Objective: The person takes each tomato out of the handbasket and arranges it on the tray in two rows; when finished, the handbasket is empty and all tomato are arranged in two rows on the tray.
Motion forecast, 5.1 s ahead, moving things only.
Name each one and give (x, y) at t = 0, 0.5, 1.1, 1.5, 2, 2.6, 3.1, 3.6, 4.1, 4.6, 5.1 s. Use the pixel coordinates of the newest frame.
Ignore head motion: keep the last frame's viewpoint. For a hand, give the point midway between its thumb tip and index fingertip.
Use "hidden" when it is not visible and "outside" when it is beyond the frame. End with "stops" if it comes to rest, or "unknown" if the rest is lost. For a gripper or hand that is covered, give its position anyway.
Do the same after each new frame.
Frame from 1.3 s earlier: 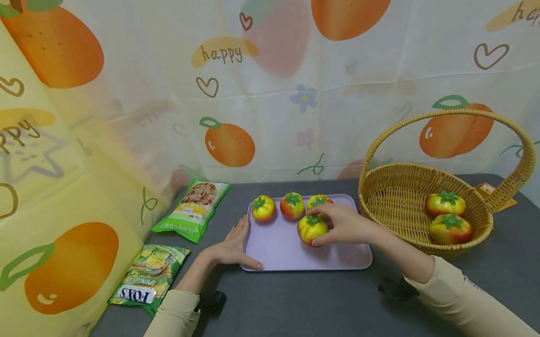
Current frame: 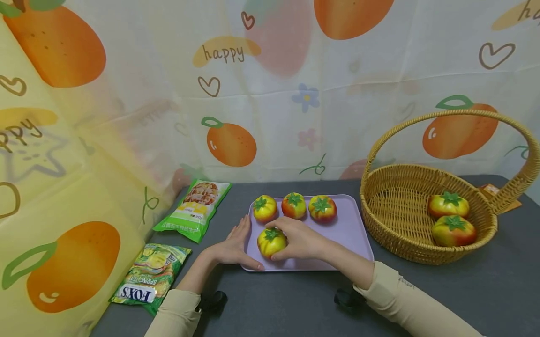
yellow-red tomato: (454, 231) (454, 231) (454, 231) (454, 231) (454, 231) (454, 231) (454, 231) (454, 231) (453, 229) (452, 229) (441, 227)
right hand: (264, 241) (262, 243) (262, 244) (277, 234) (309, 221) (366, 205) (404, 211) (426, 219) (430, 223) (427, 227) (417, 224)

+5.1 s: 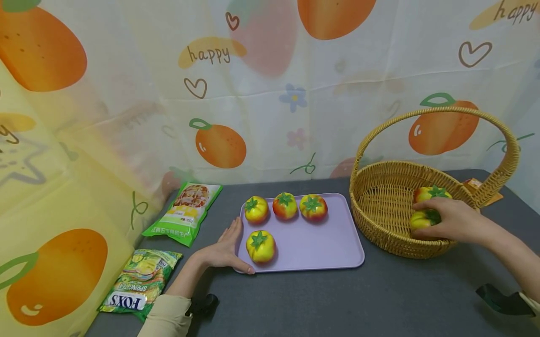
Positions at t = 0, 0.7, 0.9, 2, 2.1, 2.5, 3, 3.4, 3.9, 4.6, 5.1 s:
yellow-red tomato: (427, 222) (408, 214) (403, 212) (365, 206) (361, 208) (347, 216) (328, 227) (313, 238) (300, 245) stops
right hand: (405, 220) (389, 211) (383, 209) (347, 205) (343, 206) (329, 213) (311, 225) (297, 236) (285, 243) (281, 244) (302, 227)

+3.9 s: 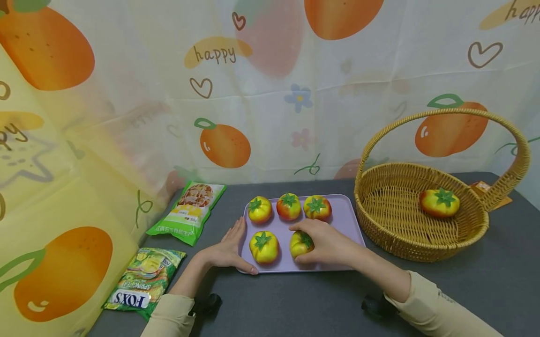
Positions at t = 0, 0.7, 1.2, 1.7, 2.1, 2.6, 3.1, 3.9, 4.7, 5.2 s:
yellow-red tomato: (440, 203) (440, 203) (440, 203) (440, 203) (440, 203) (440, 203) (440, 203) (436, 202) (424, 203) (405, 205)
right hand: (288, 243) (285, 245) (306, 228) (338, 211) (364, 200) (391, 195) (408, 194) (419, 199) (407, 200) (389, 202)

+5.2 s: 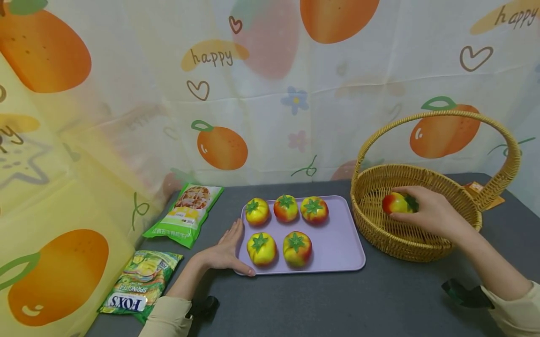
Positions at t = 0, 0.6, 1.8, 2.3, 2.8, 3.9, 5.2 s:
yellow-red tomato: (400, 205) (382, 207) (350, 229) (343, 241) (339, 247) (334, 248) (333, 249)
right hand: (385, 202) (367, 204) (334, 229) (329, 239) (325, 246) (322, 247) (327, 244)

